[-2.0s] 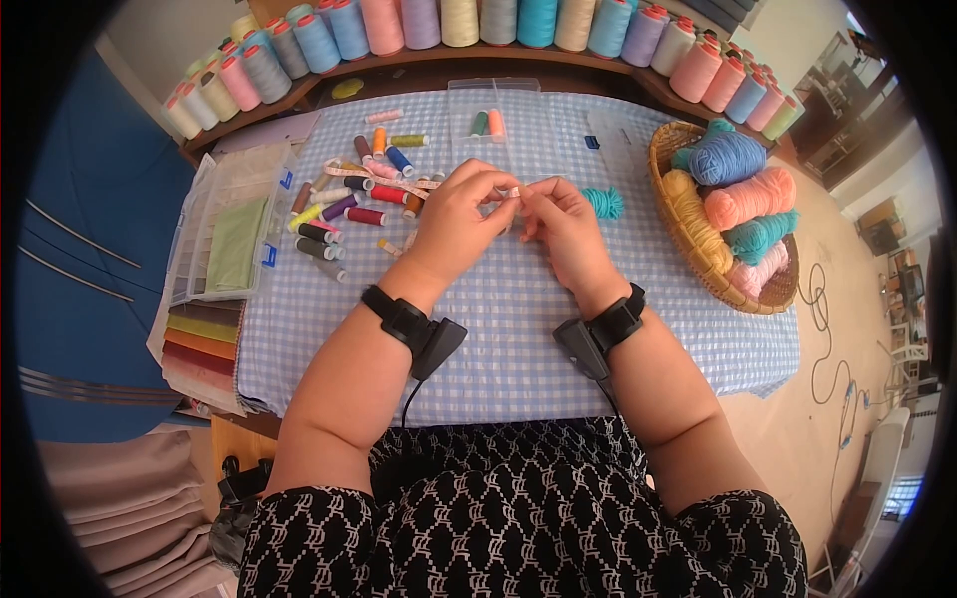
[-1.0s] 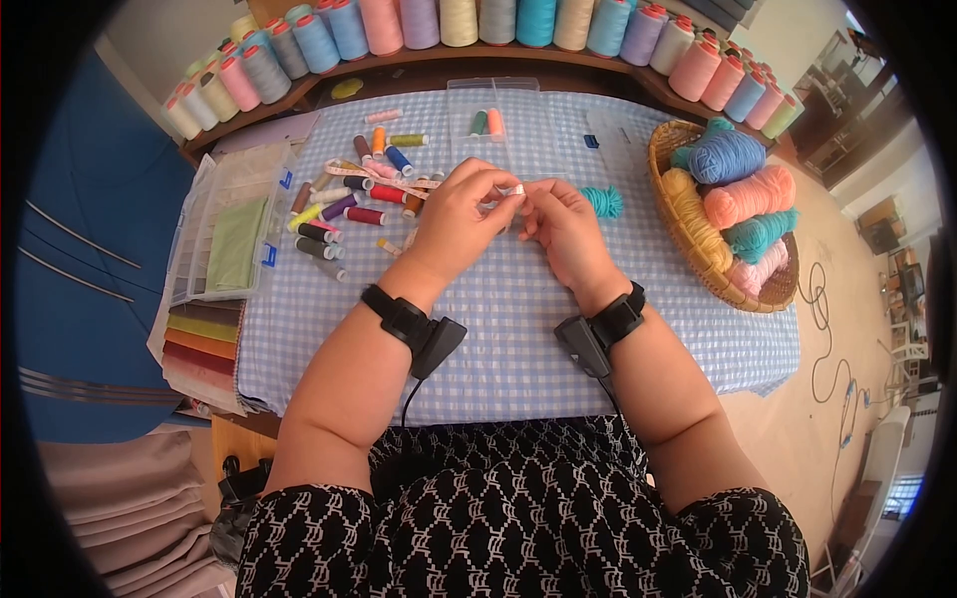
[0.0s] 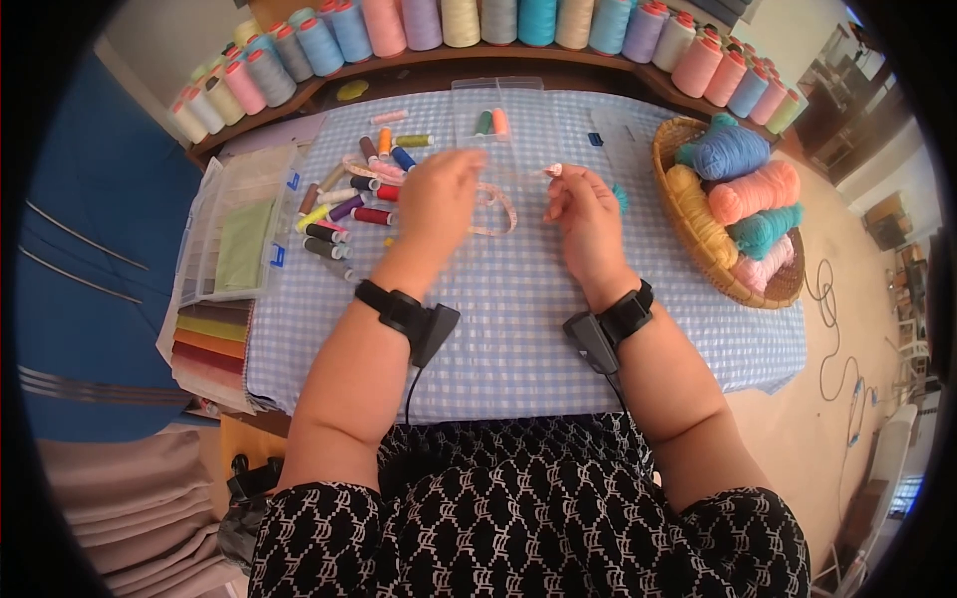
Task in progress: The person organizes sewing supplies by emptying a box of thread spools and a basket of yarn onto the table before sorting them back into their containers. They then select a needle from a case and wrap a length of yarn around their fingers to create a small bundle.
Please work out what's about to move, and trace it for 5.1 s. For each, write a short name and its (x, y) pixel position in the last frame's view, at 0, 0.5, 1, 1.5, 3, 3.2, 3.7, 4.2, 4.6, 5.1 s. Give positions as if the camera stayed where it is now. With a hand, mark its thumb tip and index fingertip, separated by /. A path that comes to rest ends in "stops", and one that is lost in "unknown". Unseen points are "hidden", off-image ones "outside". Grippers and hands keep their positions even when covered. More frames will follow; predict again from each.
pink and white measuring tape: (552, 170) (527, 183) (520, 187) (514, 193) stops
left hand: (468, 173)/(478, 151) (519, 197)/(530, 166) (524, 194)/(523, 180) (522, 201)/(522, 186) stops
right hand: (566, 173)/(552, 172) (539, 179)/(524, 188) (535, 180)/(526, 189) (525, 185)/(519, 202) (523, 188)/(513, 201) (527, 187)/(520, 204) (532, 185)/(526, 194) (531, 184)/(518, 200) (531, 183)/(525, 191) (522, 190)/(513, 202)

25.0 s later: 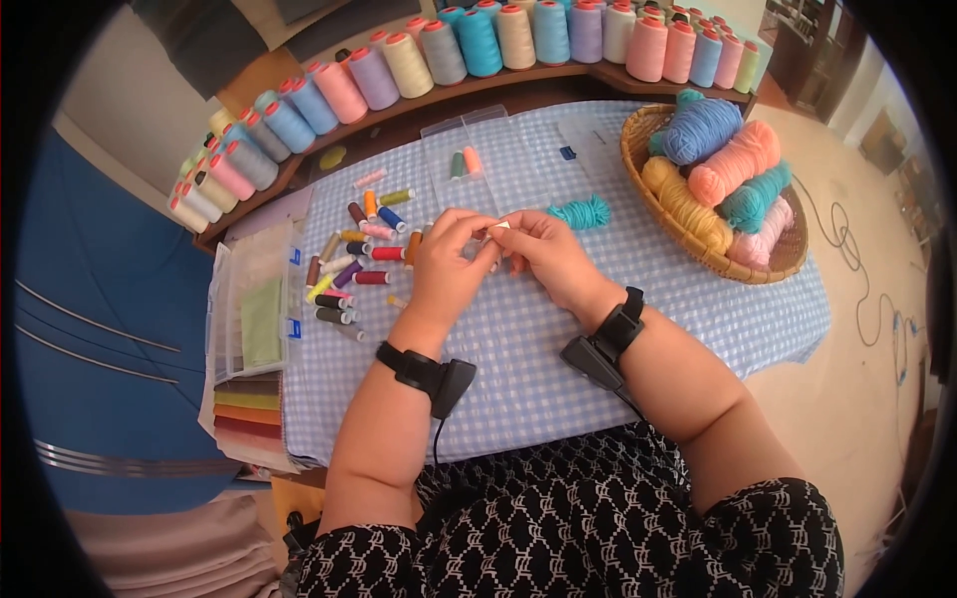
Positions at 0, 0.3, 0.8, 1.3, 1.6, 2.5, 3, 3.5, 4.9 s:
right hand: (495, 227)/(494, 238) (503, 218)/(499, 236) (497, 223)/(497, 233) (508, 223)/(495, 238) (502, 224)/(495, 243) (515, 211)/(499, 226) (506, 218)/(501, 232) (493, 226)/(494, 241) (504, 222)/(501, 229)

